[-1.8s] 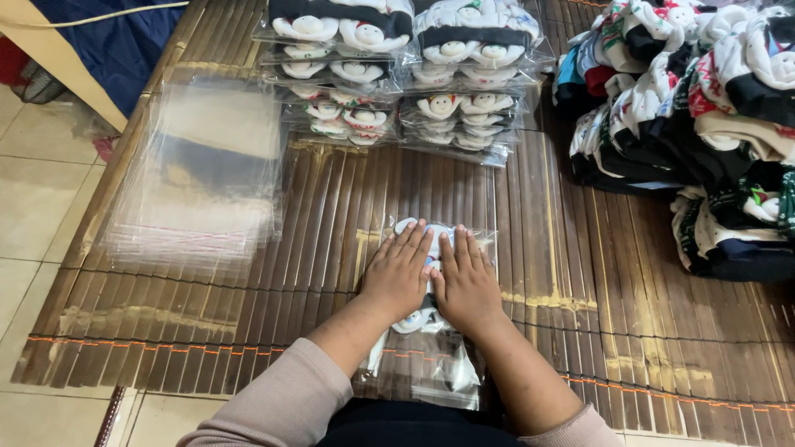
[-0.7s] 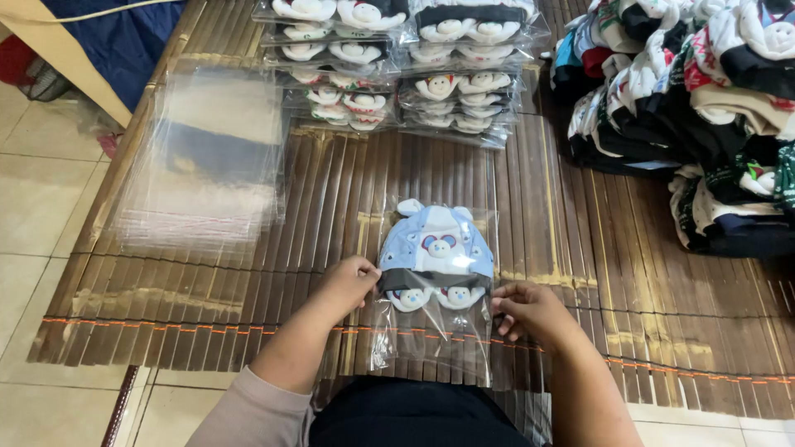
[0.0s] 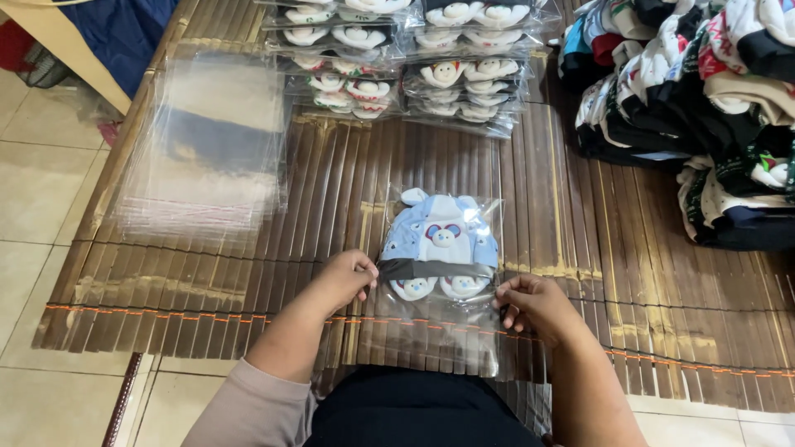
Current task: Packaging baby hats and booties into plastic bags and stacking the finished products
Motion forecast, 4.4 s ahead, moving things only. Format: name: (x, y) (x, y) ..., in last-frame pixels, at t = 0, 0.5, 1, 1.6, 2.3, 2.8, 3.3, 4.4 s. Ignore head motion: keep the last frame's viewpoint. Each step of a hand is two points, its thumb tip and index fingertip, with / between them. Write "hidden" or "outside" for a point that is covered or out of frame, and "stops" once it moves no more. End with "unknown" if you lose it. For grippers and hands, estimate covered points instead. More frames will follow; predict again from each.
clear bag with light blue baby hat and booties: (439, 257) (439, 258) (438, 257) (444, 239) (446, 230) (446, 232) (443, 245) (444, 234)
left hand: (374, 274)/(374, 274) (378, 285)/(377, 283) (377, 291)/(374, 282) (378, 275)/(370, 233) (380, 283)/(393, 277) (378, 273)/(378, 247) (382, 240)/(392, 223) (445, 225)/(435, 194)
right hand: (501, 292)/(502, 292) (498, 301)/(497, 297) (491, 310)/(490, 304) (507, 288)/(508, 274) (504, 298)/(498, 282) (507, 300)/(500, 284) (502, 264)/(501, 251) (451, 226)/(451, 198)

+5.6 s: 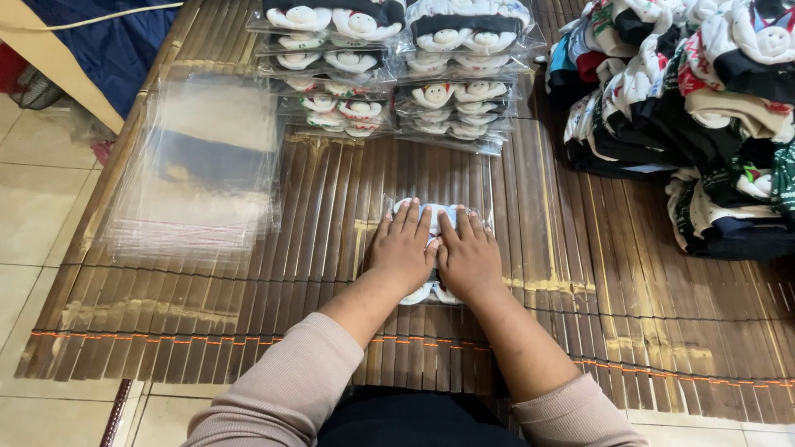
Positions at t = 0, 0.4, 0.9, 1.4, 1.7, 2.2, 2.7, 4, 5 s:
clear bag with light blue baby hat and booties: (435, 251) (435, 251) (434, 250) (424, 253) (423, 259) (420, 270) (421, 272) (442, 8) (474, 2)
left hand: (435, 243)/(427, 209) (436, 243)/(426, 208) (436, 245)/(427, 208) (371, 229)/(360, 211) (374, 274)/(353, 255) (379, 262)/(367, 263) (383, 273)/(369, 250) (361, 296)/(360, 287) (357, 296)/(359, 283)
right hand: (443, 246)/(443, 213) (443, 244)/(443, 212) (442, 243)/(444, 211) (438, 241)/(444, 213) (442, 245)/(450, 216) (449, 273)/(452, 242) (423, 325)/(410, 282) (456, 60)/outside (778, 249)/outside

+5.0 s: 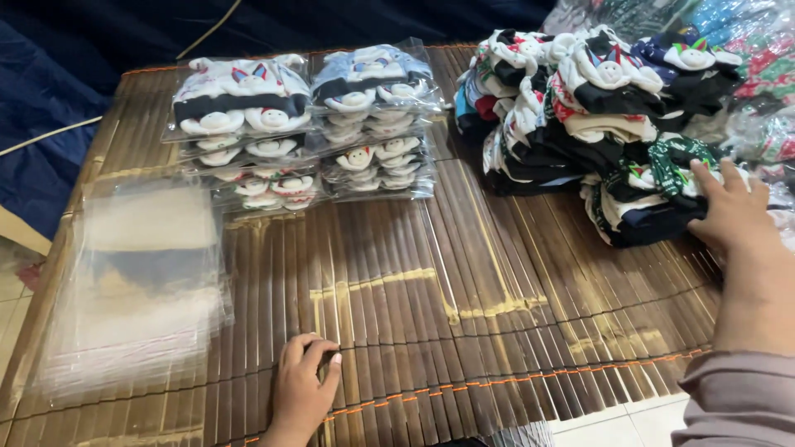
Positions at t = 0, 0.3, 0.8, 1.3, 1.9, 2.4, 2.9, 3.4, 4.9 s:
green and white patterned baby hat: (683, 166) (684, 164) (713, 153) (672, 158) (405, 288) (408, 301) (420, 318) (420, 318) (423, 302)
green baby bootie with white bunny face: hidden hidden hidden hidden (378, 310) (391, 321) (344, 304) (339, 320) (336, 323)
green baby bootie with white bunny face: hidden hidden hidden hidden (437, 293) (434, 302) (440, 302) (499, 297) (468, 324)
left hand: (335, 363)/(335, 348) (333, 365)/(333, 351) (332, 364)/(332, 349) (335, 362)/(334, 348) (338, 363)/(339, 350) (387, 361)/(380, 316) (317, 317)/(321, 302) (360, 366)/(363, 337) (424, 328)/(430, 315)
right hand: (698, 227)/(697, 162) (730, 202)/(712, 162) (743, 154)/(751, 134) (714, 163)/(696, 116) (405, 323)/(384, 292) (439, 348)/(421, 306) (459, 337)/(453, 317) (524, 286)/(519, 287) (457, 340)/(459, 324)

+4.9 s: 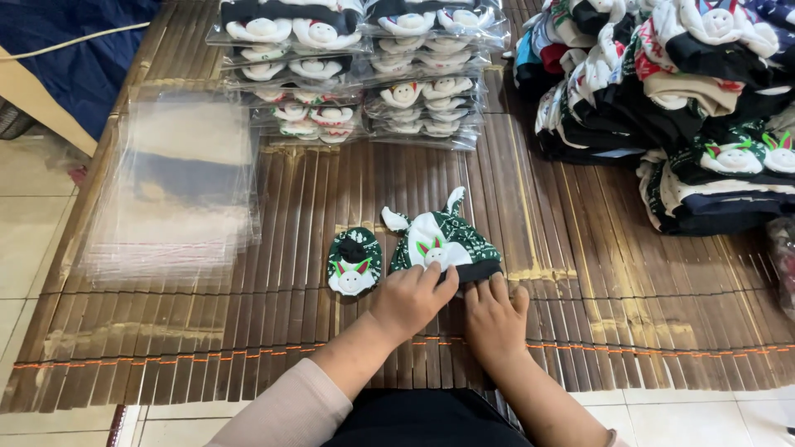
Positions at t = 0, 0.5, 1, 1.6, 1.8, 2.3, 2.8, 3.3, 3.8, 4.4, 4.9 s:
green baby bootie with white bunny face: (354, 261) (354, 261) (349, 257) (381, 238) (465, 225) (555, 267) (538, 263) (430, 287) (423, 278) (423, 297) (421, 297)
green baby bootie with white bunny face: (484, 283) (469, 293) (473, 292) (473, 292) (473, 292) (473, 292) (473, 292) (473, 292) (473, 292) (464, 295) (463, 294)
left hand: (441, 278)/(449, 265) (435, 280)/(446, 274) (444, 311)/(450, 277) (421, 298)/(420, 292) (425, 285)/(424, 276) (416, 266)/(412, 252) (419, 258)/(413, 254) (424, 259)/(422, 253) (411, 269)/(423, 265) (407, 285)/(416, 277) (404, 280)/(409, 276)
right hand: (471, 297)/(475, 282) (472, 310)/(469, 283) (349, 307)/(342, 257) (395, 240)/(386, 221) (482, 230)/(480, 211) (576, 282)/(569, 258) (552, 278)/(559, 259) (434, 303)/(420, 273) (419, 295)/(421, 279) (455, 309)/(451, 288) (468, 297)/(459, 288)

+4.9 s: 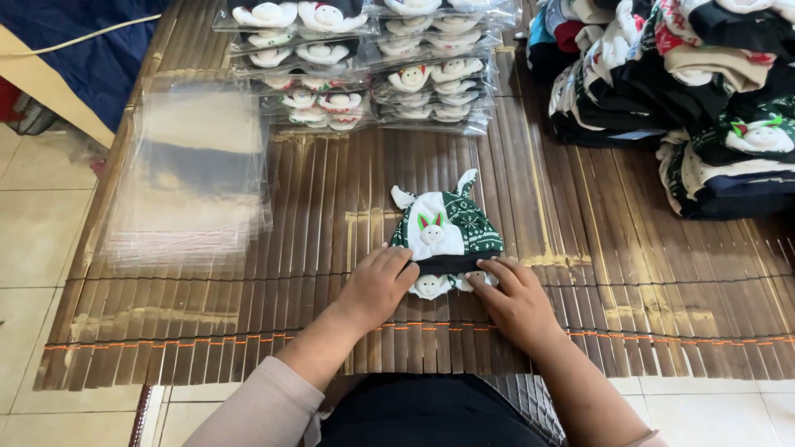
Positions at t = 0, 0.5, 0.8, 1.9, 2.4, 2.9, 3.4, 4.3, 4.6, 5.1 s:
green and white patterned baby hat: (445, 232) (441, 231) (444, 232) (444, 239) (445, 246) (446, 248) stops
green baby bootie with white bunny face: (430, 286) (429, 284) (426, 286) (427, 291) (425, 297) stops
green baby bootie with white bunny face: (472, 282) (471, 282) (477, 286) (471, 294) (472, 300) (473, 301) (472, 303) (472, 303) (472, 303) (480, 305)
empty clear plastic bag: (194, 171) (194, 171) (194, 171) (194, 171) (194, 171) (194, 171) (192, 179) (203, 194) (296, 257) (318, 263)
left hand: (413, 268)/(418, 265) (413, 270)/(419, 261) (407, 267)/(410, 264) (413, 269)/(414, 268) (412, 280)/(410, 281) (385, 282)/(396, 279) (262, 239)/(248, 216) (251, 250)/(248, 242) (350, 310)/(341, 285) (376, 318)/(357, 291)
right hand: (477, 285)/(467, 277) (487, 271)/(474, 242) (493, 272)/(473, 245) (500, 281)/(484, 271) (494, 289)/(480, 277) (494, 306)/(485, 286) (492, 303)/(485, 286) (494, 302)/(485, 285) (494, 302)/(486, 285) (505, 301)/(498, 284)

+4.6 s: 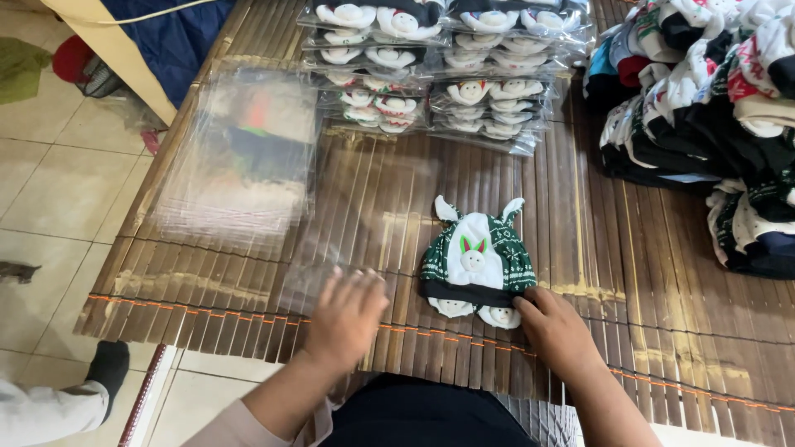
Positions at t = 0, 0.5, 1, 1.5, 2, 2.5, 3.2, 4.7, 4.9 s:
green and white patterned baby hat: (478, 260) (483, 262) (498, 268) (499, 266) (496, 265) (499, 267) (501, 266) (521, 261) (547, 269)
green baby bootie with white bunny face: (452, 307) (452, 307) (473, 314) (471, 308) (468, 307) (468, 311) (472, 310) hidden hidden
green baby bootie with white bunny face: (499, 315) (508, 319) (522, 324) (515, 325) (513, 324) (516, 326) (519, 324) (533, 313) (557, 322)
empty clear plastic bag: (338, 242) (354, 252) (360, 245) (360, 245) (360, 245) (360, 245) (360, 245) (351, 248) (352, 251)
left hand: (382, 301)/(377, 275) (402, 314)/(388, 285) (450, 292)/(440, 273) (468, 270)/(441, 253) (474, 274)/(447, 258) (477, 276)/(457, 261) (475, 273)/(456, 247) (379, 321)/(388, 288) (339, 329)/(349, 292)
right hand: (522, 318)/(517, 300) (534, 319)/(529, 300) (541, 282)/(554, 280) (518, 281)/(537, 278) (507, 285)/(537, 272) (504, 284)/(532, 267) (508, 287)/(538, 262) (536, 293)/(548, 256) (563, 297)/(576, 267)

